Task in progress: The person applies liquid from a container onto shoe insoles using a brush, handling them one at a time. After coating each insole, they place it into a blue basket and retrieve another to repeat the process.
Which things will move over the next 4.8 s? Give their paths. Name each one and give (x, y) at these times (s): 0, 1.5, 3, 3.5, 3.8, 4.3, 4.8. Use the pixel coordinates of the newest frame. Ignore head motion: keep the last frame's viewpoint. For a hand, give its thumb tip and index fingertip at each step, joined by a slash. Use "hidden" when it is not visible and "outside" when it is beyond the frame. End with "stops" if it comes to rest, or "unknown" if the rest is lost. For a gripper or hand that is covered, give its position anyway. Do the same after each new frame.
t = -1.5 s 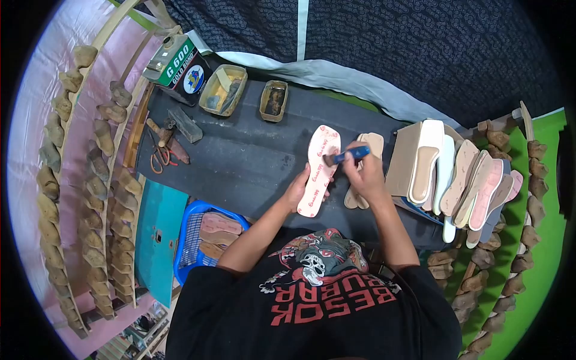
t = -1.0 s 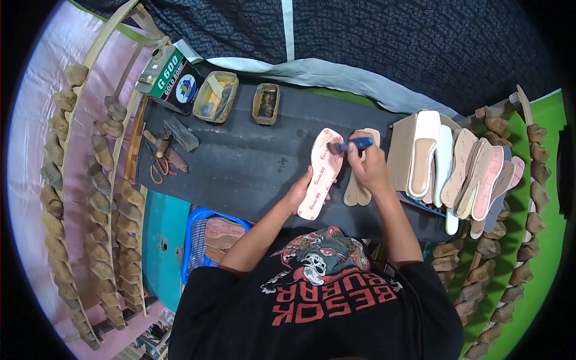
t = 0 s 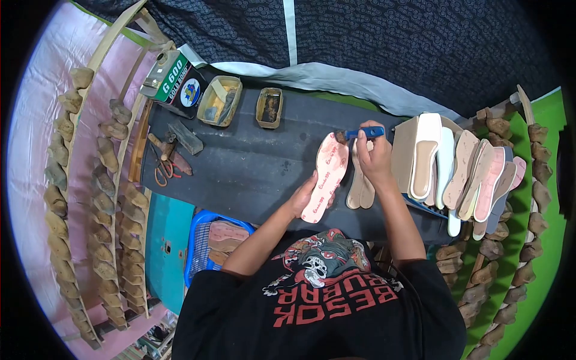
pink insole with red print: (327, 177) (313, 169) (318, 166) (321, 168) (321, 168) (292, 177) (268, 178)
blue-handled brush: (360, 134) (331, 158) (344, 150) (341, 160) (342, 157) (296, 116) (275, 103)
left hand: (314, 170)/(337, 183) (299, 162)/(322, 166) (305, 164)/(320, 159) (310, 168)/(324, 159) (312, 169)/(322, 158) (281, 176)/(299, 172) (256, 178)/(276, 175)
right hand: (360, 133)/(364, 127) (333, 163)/(335, 151) (344, 157)/(347, 146) (342, 168)/(344, 156) (346, 164)/(345, 152) (297, 119)/(298, 112) (273, 103)/(275, 101)

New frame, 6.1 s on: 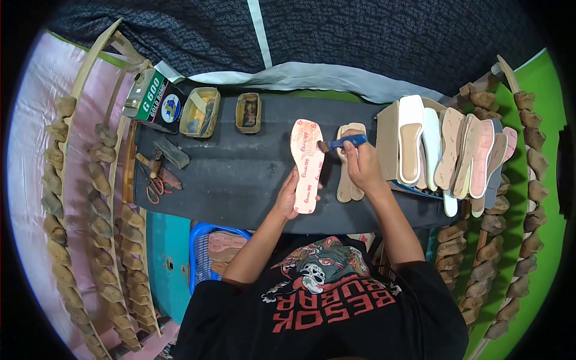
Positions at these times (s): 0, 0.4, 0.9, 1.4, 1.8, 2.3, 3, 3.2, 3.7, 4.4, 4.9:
pink insole with red print: (308, 166) (306, 174) (308, 171) (312, 160) (317, 161) (324, 164) (319, 161) (319, 159) (320, 158) (313, 158) (311, 160)
blue-handled brush: (343, 142) (340, 143) (343, 145) (350, 139) (336, 141) (345, 142) (339, 151) (347, 150) (355, 145) (330, 147) (326, 141)
left hand: (295, 170)/(309, 162) (293, 177)/(308, 169) (294, 174)/(310, 167) (299, 160)/(313, 155) (306, 159)/(316, 149) (314, 163)/(321, 150) (309, 161)/(316, 147) (308, 158)/(316, 144) (310, 159)/(317, 144) (302, 160)/(309, 145) (301, 162)/(307, 148)
right hand: (347, 142)/(345, 138) (342, 143)/(341, 140) (346, 146)/(345, 141) (351, 140)/(352, 137) (336, 144)/(338, 136) (347, 146)/(349, 137) (339, 152)/(341, 147) (346, 150)/(348, 147) (358, 144)/(358, 141) (330, 149)/(333, 141) (327, 144)/(330, 137)

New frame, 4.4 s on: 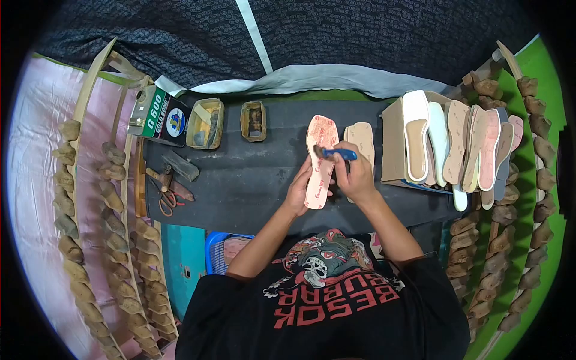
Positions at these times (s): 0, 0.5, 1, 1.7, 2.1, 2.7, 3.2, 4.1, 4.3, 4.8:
pink insole with red print: (320, 163) (318, 165) (287, 176) (281, 171) (286, 163) (296, 152) (298, 153) (300, 152) (297, 153) (298, 156)
blue-handled brush: (336, 153) (331, 147) (269, 120) (268, 115) (292, 119) (319, 140) (322, 149) (322, 146) (313, 160) (309, 177)
left hand: (310, 166)/(315, 150) (308, 168)/(314, 152) (278, 181)/(285, 168) (271, 174)/(281, 163) (274, 166)/(285, 154) (284, 157)/(292, 143) (286, 160)/(294, 145) (288, 163)/(295, 143) (284, 164)/(292, 145) (283, 165)/(292, 146)
right hand: (336, 155)/(338, 147) (333, 149)/(335, 142) (269, 120)/(270, 116) (268, 115)/(268, 111) (294, 117)/(296, 115) (320, 142)/(322, 136) (323, 151)/(323, 144) (322, 151)/(323, 143) (313, 165)/(314, 156) (311, 181)/(311, 170)

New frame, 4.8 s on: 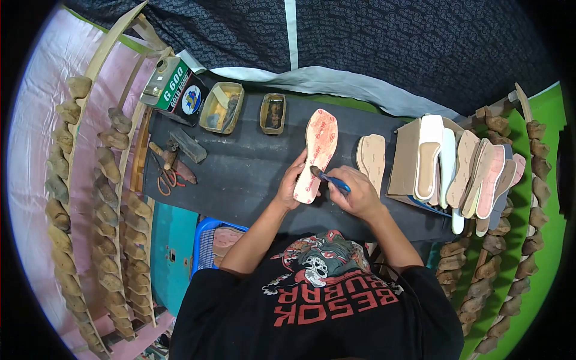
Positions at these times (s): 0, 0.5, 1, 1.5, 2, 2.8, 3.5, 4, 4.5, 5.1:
pink insole with red print: (317, 157) (319, 157) (320, 156) (318, 152) (315, 150) (319, 151) (315, 153) (294, 176) (281, 175) (307, 153)
blue-handled brush: (330, 179) (330, 176) (329, 167) (333, 162) (329, 165) (336, 159) (325, 164) (286, 119) (274, 112) (320, 167)
left hand: (302, 163)/(311, 146) (303, 163)/(314, 147) (303, 163)/(313, 148) (303, 160)/(314, 143) (299, 157)/(307, 141) (303, 158)/(312, 142) (302, 161)/(307, 144) (283, 180)/(291, 166) (267, 179)/(278, 165) (297, 153)/(307, 138)
right hand: (332, 183)/(333, 173) (331, 181)/(332, 169) (330, 170)/(333, 159) (333, 165)/(337, 155) (328, 167)/(332, 157) (336, 161)/(338, 153) (325, 167)/(328, 158) (287, 122)/(289, 113) (272, 114)/(276, 109) (318, 166)/(322, 162)

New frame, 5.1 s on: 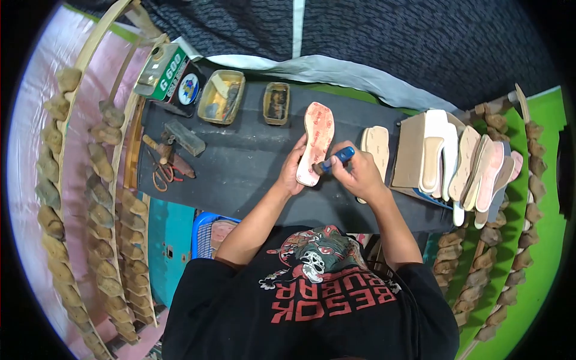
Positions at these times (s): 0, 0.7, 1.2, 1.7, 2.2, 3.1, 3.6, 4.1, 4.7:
pink insole with red print: (316, 145) (329, 146) (337, 143) (335, 142) (320, 147) (325, 143) stops
blue-handled brush: (334, 160) (356, 150) (358, 146) (354, 149) (329, 158) (342, 152) (343, 155) (342, 153) (339, 168)
left hand: (306, 145)/(314, 129) (322, 149)/(329, 131) (327, 146)/(335, 130) (325, 145)/(331, 130) (302, 148)/(314, 134) (281, 149)/(318, 132) (283, 146)/(318, 130) stops
right hand: (333, 160)/(336, 155) (354, 152)/(357, 145) (356, 146)/(360, 141) (350, 150)/(355, 143) (326, 160)/(329, 152) (339, 153)/(341, 146) (340, 154)/(345, 146) (340, 152)/(345, 144) (337, 167)/(341, 160)

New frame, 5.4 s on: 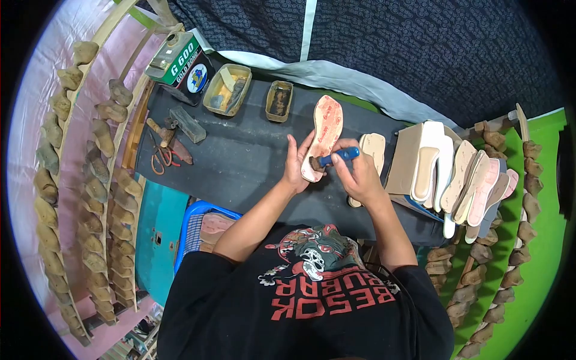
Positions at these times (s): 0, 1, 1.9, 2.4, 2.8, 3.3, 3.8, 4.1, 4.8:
pink insole with red print: (323, 139) (323, 137) (326, 138) (326, 136) (329, 137) (329, 138) (325, 130) (330, 131) (317, 151)
blue-handled brush: (335, 157) (333, 167) (357, 151) (352, 159) (360, 144) (353, 159) (351, 168) (346, 169) (348, 164)
left hand: (288, 134)/(320, 130) (287, 133)/(318, 127) (316, 141)/(328, 129) (314, 136)/(321, 124) (318, 139)/(328, 128) (318, 139)/(327, 127) (314, 136)/(323, 121) (326, 143)/(328, 125) (307, 156)/(318, 145)
right hand: (334, 157)/(337, 150) (334, 169)/(334, 160) (356, 151)/(359, 145) (352, 159)/(353, 152) (359, 141)/(363, 137) (352, 157)/(355, 151) (349, 165)/(352, 159) stops

